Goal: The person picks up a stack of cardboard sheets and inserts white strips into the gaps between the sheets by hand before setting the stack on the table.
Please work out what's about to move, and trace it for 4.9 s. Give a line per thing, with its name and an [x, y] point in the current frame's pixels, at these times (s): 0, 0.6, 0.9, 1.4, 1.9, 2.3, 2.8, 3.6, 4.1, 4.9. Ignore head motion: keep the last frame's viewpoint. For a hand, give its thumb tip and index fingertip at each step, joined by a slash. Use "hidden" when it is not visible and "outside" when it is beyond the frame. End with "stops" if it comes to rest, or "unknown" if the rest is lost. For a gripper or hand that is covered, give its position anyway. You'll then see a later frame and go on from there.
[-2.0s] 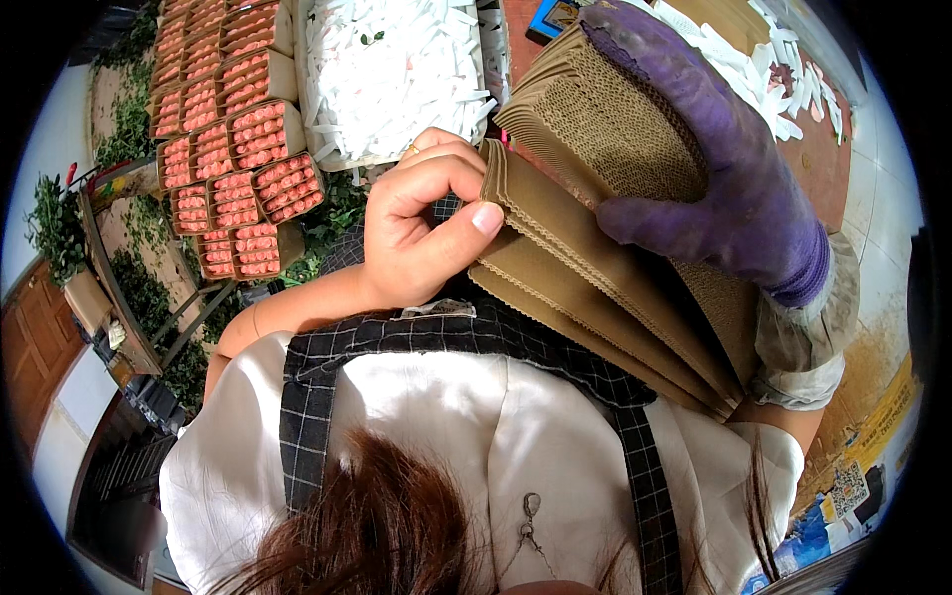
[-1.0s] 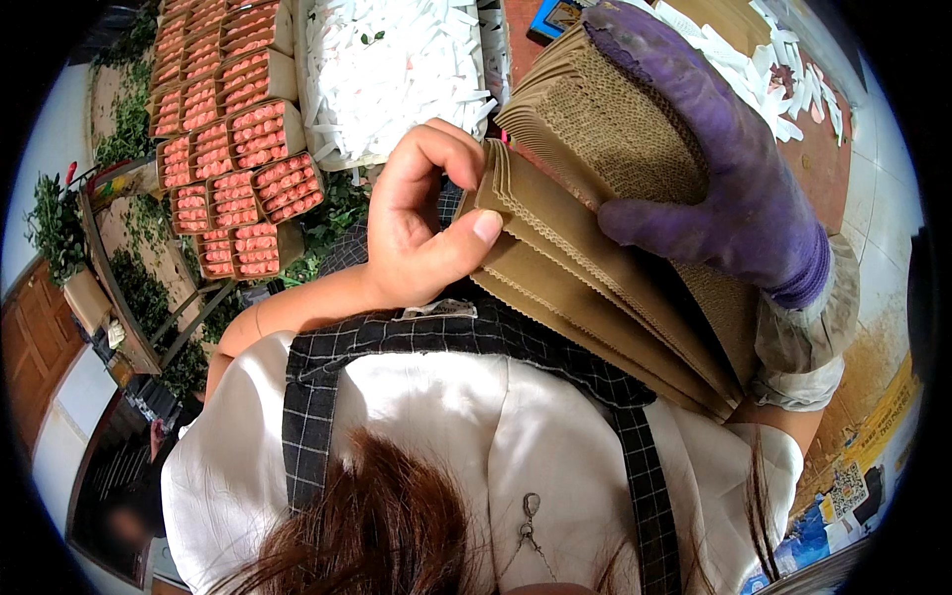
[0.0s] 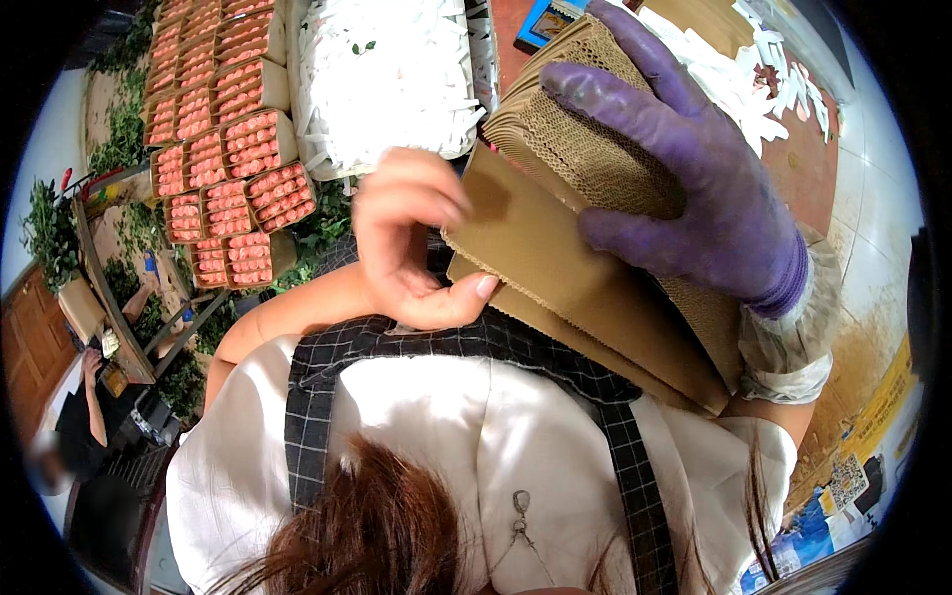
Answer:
left hand: [489, 286]/[473, 210] [491, 277]/[459, 185] [499, 266]/[464, 183] [526, 240]/[487, 248] [521, 246]/[473, 192] [528, 231]/[478, 186] [515, 185]/[486, 176] [484, 126]/[496, 177] [504, 122]/[500, 176] [509, 136]/[504, 170]
right hand: [598, 211]/[562, 80] [595, 175]/[558, 127] [604, 168]/[566, 138] [599, 223]/[571, 108] [606, 228]/[577, 99] [593, 239]/[566, 97] [605, 246]/[579, 102] [608, 230]/[575, 102] [605, 238]/[575, 105] [606, 242]/[575, 104]

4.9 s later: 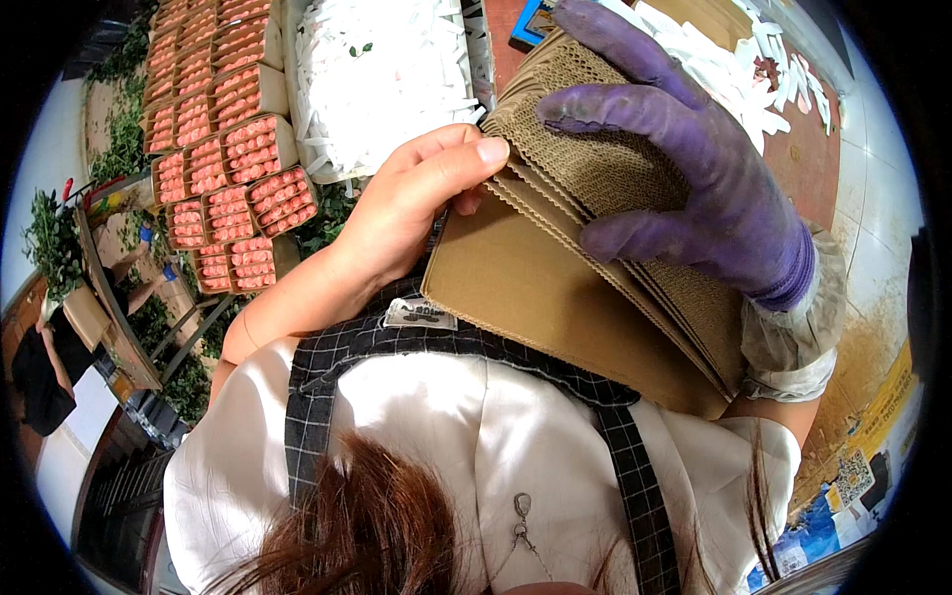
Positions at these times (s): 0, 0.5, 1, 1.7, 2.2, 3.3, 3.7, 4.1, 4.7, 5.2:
left hand: [500, 139]/[497, 174] [461, 219]/[453, 199] [509, 151]/[492, 218] [469, 101]/[492, 212] [493, 167]/[459, 195] [510, 164]/[487, 222] [491, 195]/[478, 265] [492, 133]/[484, 261] [501, 147]/[489, 250] [504, 151]/[492, 249]
right hand: [602, 246]/[564, 106] [604, 240]/[564, 104] [601, 240]/[563, 111] [604, 241]/[561, 109] [601, 236]/[560, 111] [600, 250]/[562, 108] [597, 273]/[551, 117] [593, 287]/[536, 124] [587, 265]/[540, 122] [587, 263]/[542, 115]

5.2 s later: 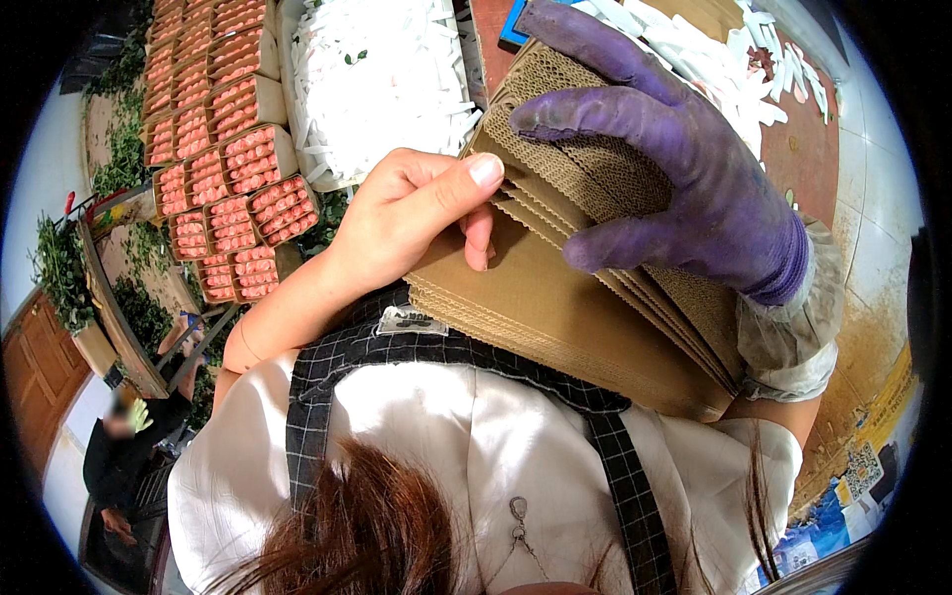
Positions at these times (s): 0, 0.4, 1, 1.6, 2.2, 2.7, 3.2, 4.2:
left hand: [490, 153]/[484, 252] [491, 171]/[465, 207] [508, 173]/[487, 220] [503, 180]/[494, 206] [503, 180]/[494, 207] [504, 177]/[492, 207] [503, 180]/[494, 207] [503, 132]/[493, 204]
right hand: [578, 263]/[523, 116] [584, 265]/[530, 115] [589, 290]/[525, 114] [592, 264]/[538, 110] [585, 243]/[545, 107] [589, 226]/[541, 98] [601, 206]/[566, 92] [592, 215]/[546, 95]

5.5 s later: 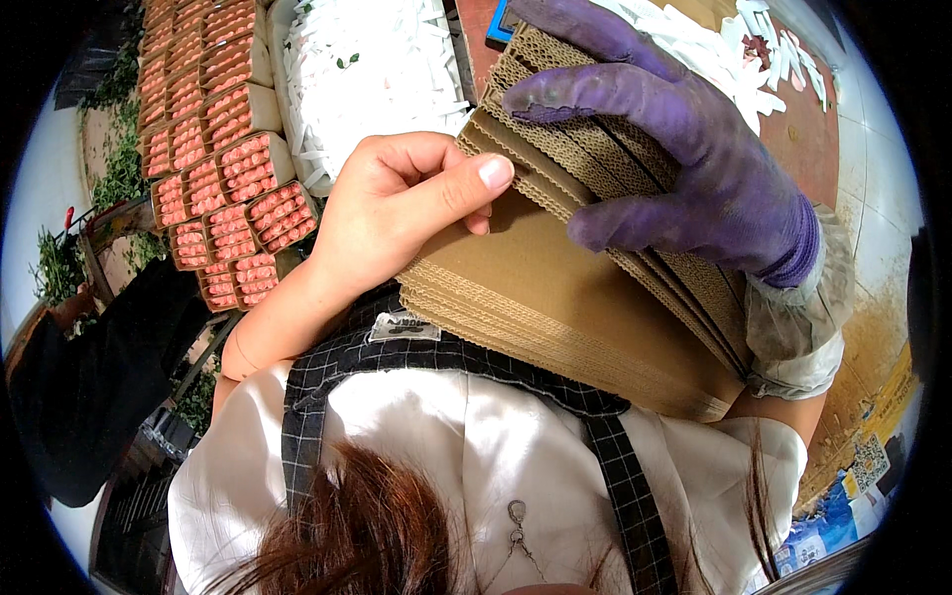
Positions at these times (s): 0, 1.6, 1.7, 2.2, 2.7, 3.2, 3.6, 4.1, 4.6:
left hand: [505, 163]/[489, 210] [476, 194]/[446, 157] [483, 204]/[456, 173] [495, 136]/[470, 218] [506, 179]/[476, 208] [516, 155]/[490, 201] [511, 157]/[485, 203] [512, 159]/[489, 201] [490, 177]/[446, 168]
right hand: [584, 221]/[529, 93] [588, 216]/[532, 85] [587, 218]/[532, 85] [580, 230]/[524, 94] [588, 268]/[523, 105] [577, 235]/[522, 106] [578, 231]/[526, 100] stops

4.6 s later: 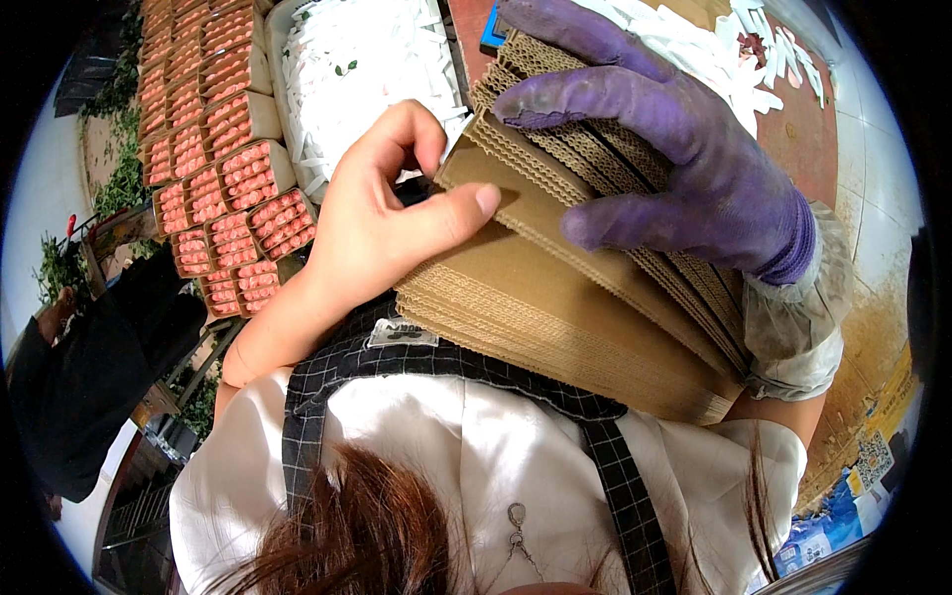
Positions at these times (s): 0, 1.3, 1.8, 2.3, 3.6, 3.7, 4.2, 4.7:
left hand: [483, 185]/[440, 176] [508, 170]/[467, 179] [503, 165]/[462, 159] [527, 152]/[497, 184] [492, 169]/[444, 149] [492, 164]/[453, 152] [522, 128]/[464, 168] [518, 139]/[457, 169]
right hand: [573, 233]/[515, 102] [574, 234]/[515, 104] [575, 229]/[520, 101] [583, 265]/[511, 88] [582, 200]/[520, 76] [584, 200]/[520, 75] [591, 217]/[516, 76] [592, 212]/[519, 78]

